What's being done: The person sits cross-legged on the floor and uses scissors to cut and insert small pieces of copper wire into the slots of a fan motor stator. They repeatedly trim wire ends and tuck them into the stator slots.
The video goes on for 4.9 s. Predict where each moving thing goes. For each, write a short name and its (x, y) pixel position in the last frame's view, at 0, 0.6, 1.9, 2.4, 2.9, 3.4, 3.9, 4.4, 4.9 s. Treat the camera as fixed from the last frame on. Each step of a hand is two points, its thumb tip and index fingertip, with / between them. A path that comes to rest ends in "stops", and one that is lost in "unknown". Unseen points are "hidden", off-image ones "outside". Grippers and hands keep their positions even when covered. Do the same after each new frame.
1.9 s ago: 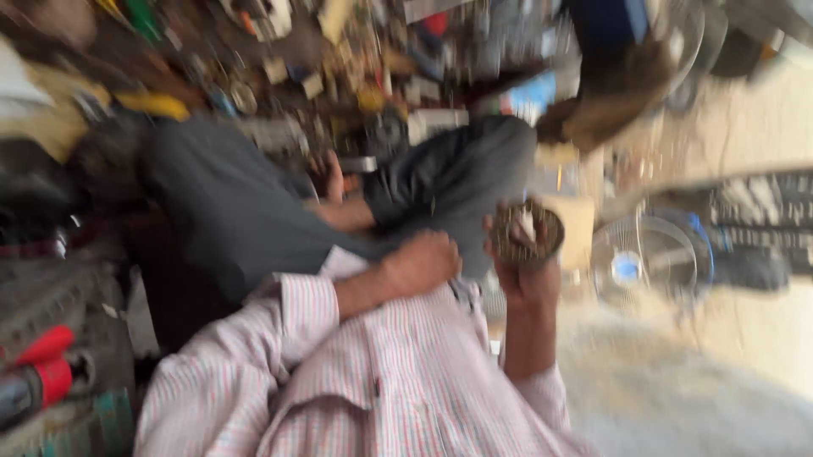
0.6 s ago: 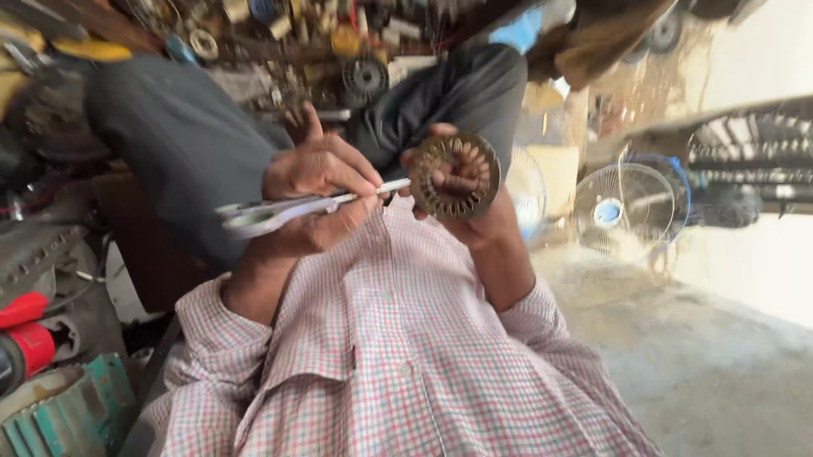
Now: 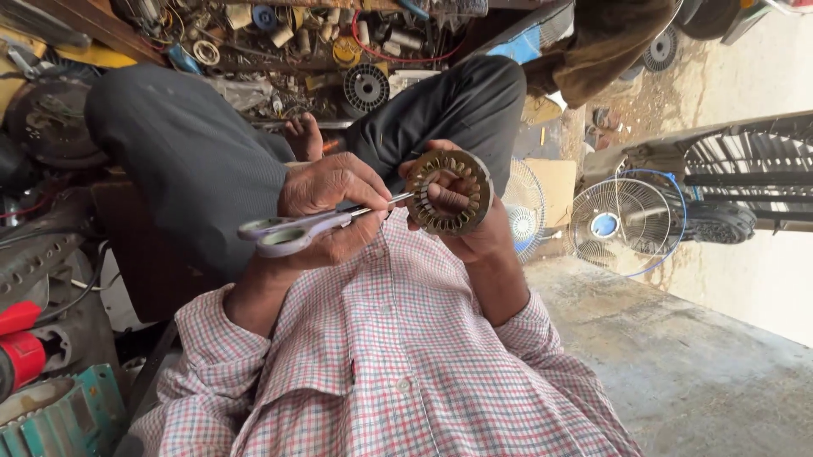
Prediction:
round slotted metal motor stator: (448, 192) (446, 188) (398, 213) (427, 179) (438, 180) (437, 189) (438, 176) (425, 178) (466, 165)
scissors with lilac-grey handles: (320, 221) (326, 202) (388, 199) (284, 154) (319, 190) (310, 218) (319, 212) (318, 204) hidden
left hand: (383, 207)/(373, 209) (381, 194)/(374, 199) (430, 197)/(440, 189) (332, 146)/(343, 146) (378, 187)/(373, 184) (372, 208)/(366, 210) (379, 200)/(370, 201) (376, 204)/(368, 202) (411, 215)/(408, 214)
right hand: (436, 188)/(432, 143) (433, 186)/(430, 143) (383, 192)/(375, 175) (421, 180)/(402, 142) (432, 170)/(403, 144) (425, 179)/(398, 143) (424, 177)/(402, 138) (424, 176)/(397, 148) (477, 156)/(475, 135)

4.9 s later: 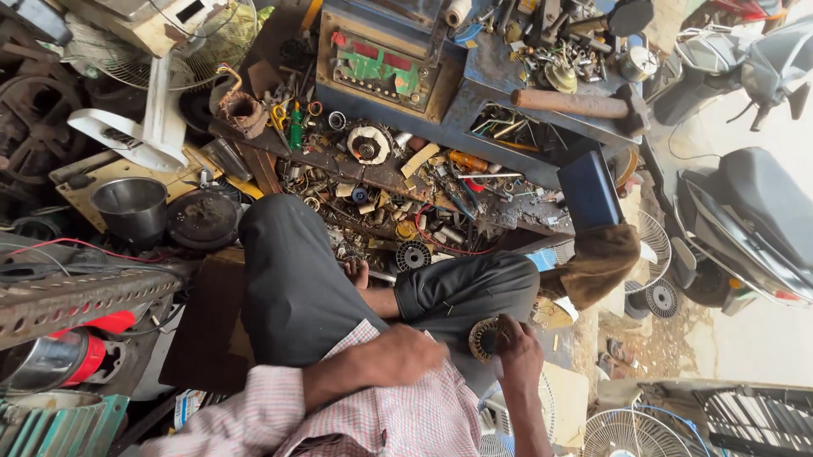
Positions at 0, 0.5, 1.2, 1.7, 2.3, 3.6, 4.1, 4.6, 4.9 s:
scissors with lilac-grey handles: hidden hidden (442, 345) (436, 351) (419, 310) (409, 312) (409, 311) (414, 311) (407, 326)
long yellow-brown insulation paper strip: (420, 159) (420, 159) (436, 146) (447, 176) (447, 253) (440, 274) (435, 276) (436, 280) (431, 225)
left hand: (436, 362)/(432, 361) (452, 366)/(447, 361) (419, 160)/(422, 138) (417, 188)/(420, 178) (417, 249)/(417, 245) (420, 266)/(423, 260) (417, 269)/(419, 263) (423, 271)/(426, 268) (413, 219)/(417, 214)
right hand: (501, 332)/(501, 314) (486, 327)/(495, 306) (457, 369)/(455, 356) (456, 392)/(454, 361) (411, 355)/(411, 302) (397, 343)/(403, 306) (396, 346)/(398, 308) (398, 343)/(398, 308) (404, 360)/(401, 333)

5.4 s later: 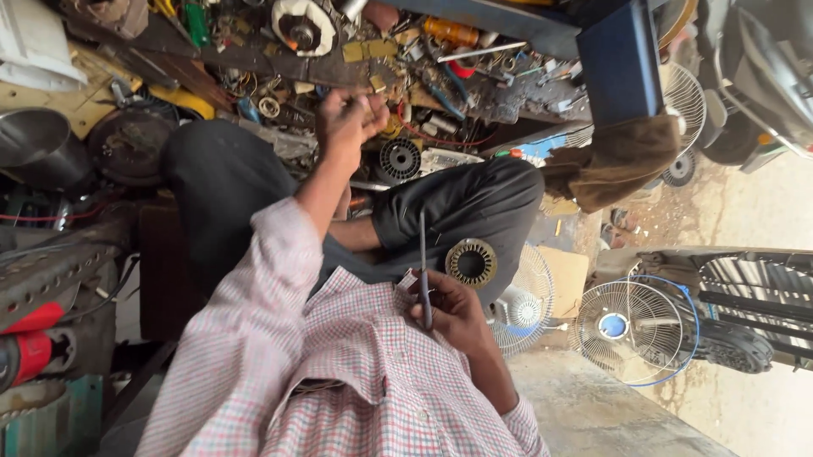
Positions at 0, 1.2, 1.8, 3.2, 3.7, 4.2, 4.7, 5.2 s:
scissors with lilac-grey handles: (423, 273) (397, 310) stops
small yellow-brown insulation paper piece: (361, 104) (418, 271) (414, 262) (418, 244) hidden hidden hidden (413, 256)
left hand: (370, 76)/(370, 70) (413, 274)/(413, 269) (410, 269)/(407, 266) (411, 251)/(409, 250) (408, 254)/(406, 251) stops
right hand: (415, 312)/(415, 275) (424, 279)/(425, 270) (424, 262)/(418, 256) (429, 243)/(424, 241) (427, 252)/(419, 245) (423, 257)/(414, 248) (411, 259)/(406, 252) (409, 261)/(407, 258)

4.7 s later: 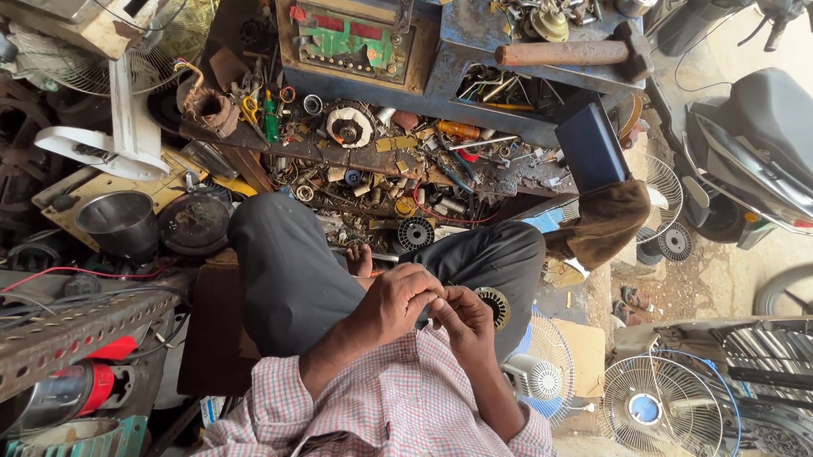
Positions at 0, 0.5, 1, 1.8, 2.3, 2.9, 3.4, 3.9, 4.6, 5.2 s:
small yellow-brown insulation paper piece: hidden (441, 298) (440, 299) hidden hidden (481, 317) (496, 336) (497, 332) (488, 319) (482, 330)
left hand: (436, 291)/(436, 288) (434, 291)/(437, 288) (438, 301)/(438, 296) (441, 310)/(441, 301) (436, 317)/(437, 308) (476, 316)/(475, 314) (488, 327)/(490, 331) (492, 342)/(494, 327) (474, 319)/(480, 313) (477, 339)/(483, 331)
right hand: (439, 303)/(434, 298) (437, 305)/(435, 303) (448, 303)/(443, 298) (453, 311)/(447, 308) (454, 323)/(454, 315) (487, 323)/(488, 321) (512, 346)/(506, 340) (501, 340)/(502, 332) (497, 328)/(500, 319) (480, 334)/(484, 333)

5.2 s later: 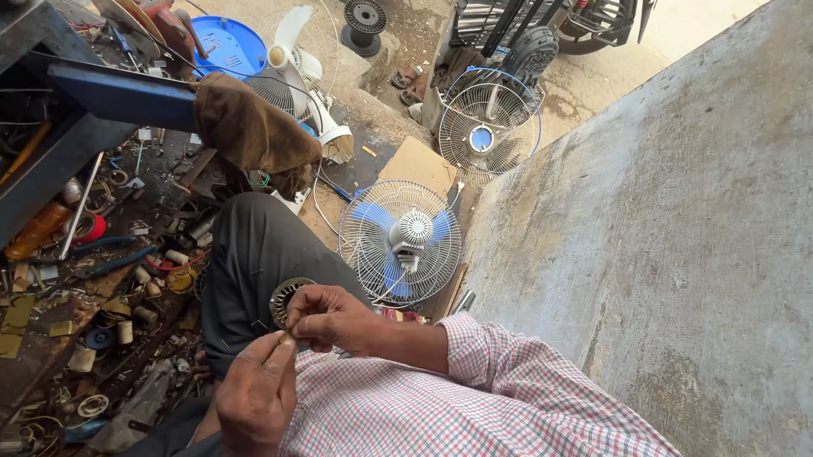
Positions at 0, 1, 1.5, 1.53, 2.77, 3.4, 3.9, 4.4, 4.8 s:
round slotted metal motor stator: (295, 302) (295, 302) (295, 303) (294, 304) (332, 308) (314, 316) stops
small yellow-brown insulation paper piece: (288, 333) (270, 336) (261, 338) (255, 341) (276, 341) (277, 325) (282, 330) (274, 324) (268, 321)
left hand: (290, 349)/(283, 342) (291, 352)/(279, 332) (261, 348)/(250, 336) (257, 350)/(246, 340) (277, 346)/(263, 344) (275, 336)/(270, 320) (274, 337)/(274, 321) (268, 330)/(262, 323) (271, 332)/(256, 329)
right hand: (297, 329)/(296, 325) (302, 347)/(293, 343) (296, 342)/(281, 307) (298, 339)/(281, 298) (355, 288)/(284, 284) (328, 307)/(277, 288) (326, 300)/(280, 291) (334, 297)/(278, 290) (330, 291)/(275, 295)

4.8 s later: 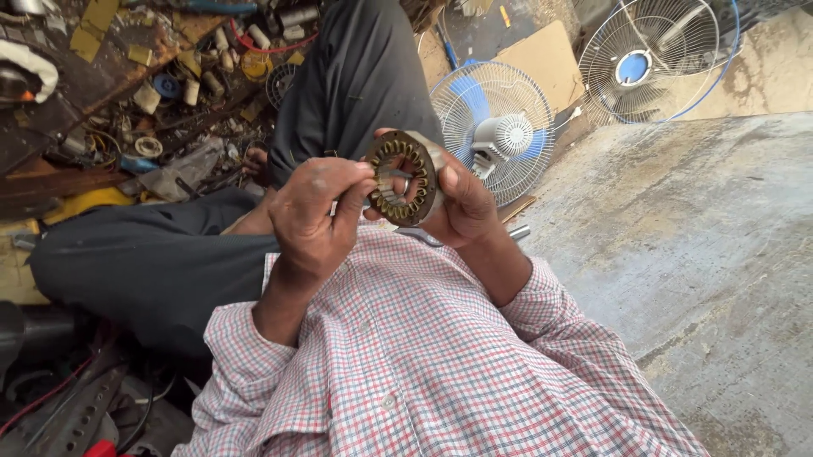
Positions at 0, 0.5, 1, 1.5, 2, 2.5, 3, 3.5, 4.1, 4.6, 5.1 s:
round slotted metal motor stator: (404, 178) (403, 177) (402, 173) (410, 165) (411, 176) (410, 166) (389, 160) (365, 152) (417, 169) (417, 173) (403, 184)
left hand: (370, 181)/(358, 171) (366, 181)/(369, 169) (380, 175)/(388, 161) (374, 180)/(358, 147) (374, 178)/(369, 162) (373, 170)/(368, 156) (388, 203)/(368, 167) (363, 212)/(354, 167) (390, 233)/(350, 170) (364, 177)/(362, 156) (359, 199)/(372, 187)
right hand: (451, 170)/(384, 140) (447, 172)/(383, 137) (431, 175)/(389, 128) (450, 168)/(398, 118) (453, 177)/(392, 124) (451, 170)/(394, 118) (430, 149)/(400, 108) (399, 165)/(396, 110) (409, 163)/(401, 112) (400, 167)/(387, 120) (394, 178)/(374, 137)

